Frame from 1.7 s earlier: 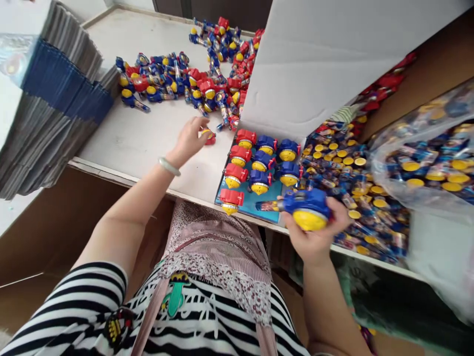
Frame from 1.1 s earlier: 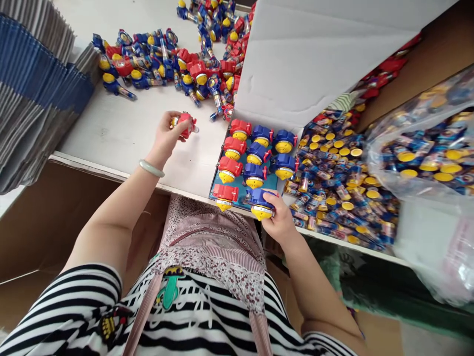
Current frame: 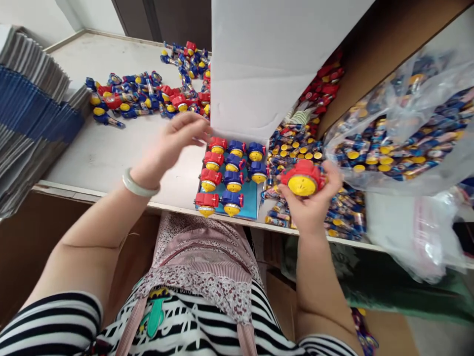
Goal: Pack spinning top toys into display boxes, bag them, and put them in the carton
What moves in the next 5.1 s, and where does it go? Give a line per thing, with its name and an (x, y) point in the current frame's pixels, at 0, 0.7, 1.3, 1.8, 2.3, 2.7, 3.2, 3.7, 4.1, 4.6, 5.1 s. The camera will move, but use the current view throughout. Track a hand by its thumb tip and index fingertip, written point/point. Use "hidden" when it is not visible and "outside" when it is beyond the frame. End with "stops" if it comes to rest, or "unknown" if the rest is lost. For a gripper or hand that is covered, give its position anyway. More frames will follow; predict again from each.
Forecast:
red spinning top toy: (302, 179) (266, 182) (253, 184) (253, 184) (253, 184) (253, 184) (253, 184) (253, 184) (253, 184) (253, 184) hidden
red spinning top toy: hidden hidden hidden (186, 118) (242, 169) (271, 207) (257, 208) stops
blue display box with lid: (233, 178) (233, 178) (233, 178) (233, 178) (233, 178) (233, 178) (233, 178) (233, 178) (234, 177) (234, 164) (237, 176)
left hand: (209, 123)/(206, 129) (203, 130)/(200, 124) (208, 141)/(213, 127) (182, 121)/(182, 119) (198, 157)/(201, 140) (221, 182)/(220, 179) (216, 180)/(216, 179) (190, 46)/(196, 47) (209, 104)/(216, 122) (220, 129)/(215, 107) (212, 178)/(210, 145)
right hand: (270, 185)/(307, 160) (260, 192)/(261, 175) (275, 190)/(277, 173) (271, 175)/(267, 163) (238, 182)/(262, 147) (259, 209)/(280, 195) (252, 212)/(260, 193) (319, 124)/(325, 106) (312, 124)/(279, 133) (273, 138)/(285, 118) (263, 188)/(267, 162)

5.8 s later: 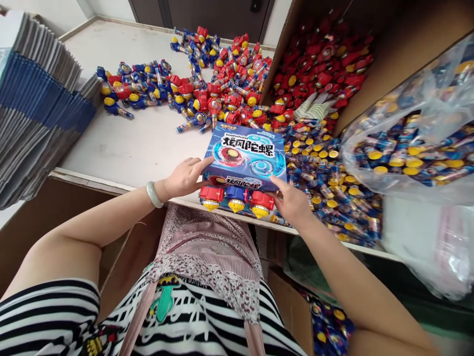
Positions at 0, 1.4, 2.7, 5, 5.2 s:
blue spinning top toy: (236, 198) (213, 190) (233, 131) (223, 133) (223, 133)
red spinning top toy: (261, 204) (233, 179) (253, 135) (241, 135) (241, 135)
blue display box with lid: (243, 168) (192, 159) (226, 175) (224, 182) (224, 182)
left hand: (212, 183)/(212, 159) (139, 125)/(156, 130) (181, 187)/(190, 187) unknown
right hand: (269, 192)/(266, 176) (230, 188)/(229, 185) unknown

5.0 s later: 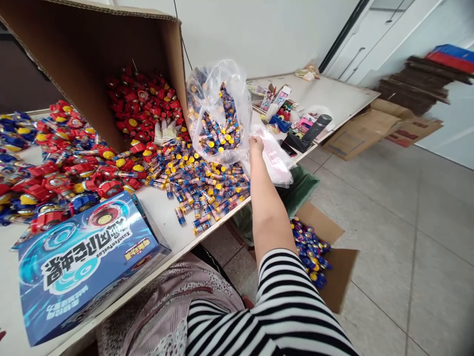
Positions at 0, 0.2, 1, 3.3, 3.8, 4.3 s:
blue spinning top toy: (84, 202) (84, 202) hidden (95, 197) (110, 198) (104, 198)
red spinning top toy: (110, 189) (110, 189) hidden (119, 182) (132, 184) (123, 183)
blue display box with lid: (89, 262) (89, 262) (89, 262) (130, 237) (139, 248) (134, 246)
clear plastic bag: hidden (270, 153) (38, 226) (64, 170) (77, 172) (83, 173)

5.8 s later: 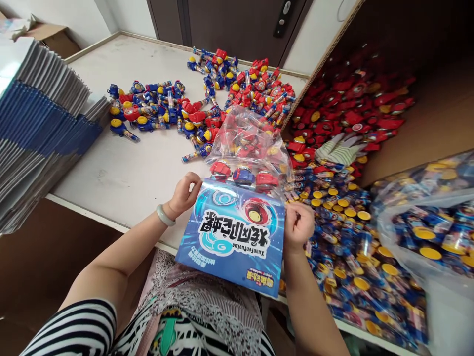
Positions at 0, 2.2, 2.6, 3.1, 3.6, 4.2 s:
clear plastic bag: (248, 153) (238, 197) (221, 231) (223, 231) (229, 259) (216, 255)
left hand: (200, 182)/(198, 183) (182, 226)/(182, 226) (165, 243)/(167, 244) (174, 247)/(171, 244) (175, 271)/(173, 271) (141, 275)/(137, 274)
right hand: (291, 207)/(287, 206) (262, 268)/(255, 257) (256, 284)/(249, 281) (244, 278)/(249, 273) unknown

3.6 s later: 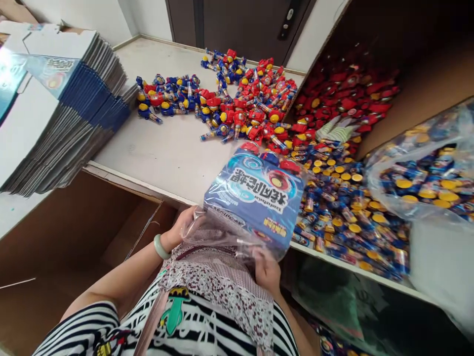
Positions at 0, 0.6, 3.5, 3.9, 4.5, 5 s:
clear plastic bag: (248, 208) (238, 203) (210, 202) (227, 206) (231, 210) (231, 204)
left hand: (204, 217)/(202, 219) (178, 217)/(175, 216) (161, 222)/(155, 219) (150, 213)/(151, 210) (140, 220)/(164, 228) (165, 230)/(177, 207)

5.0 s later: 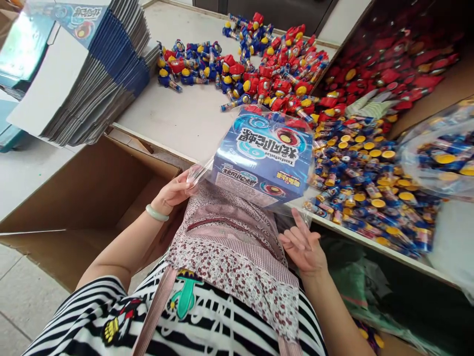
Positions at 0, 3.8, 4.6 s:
blue spinning top toy: hidden (131, 36) (136, 175)
red spinning top toy: hidden (160, 46) (144, 178)
blue display box with lid: (265, 153) (169, 108) (113, 182)
clear plastic bag: (259, 164) (149, 87) (123, 186)
left hand: (193, 184)/(202, 168) (60, 55)/(114, 85) (126, 181)/(124, 183)

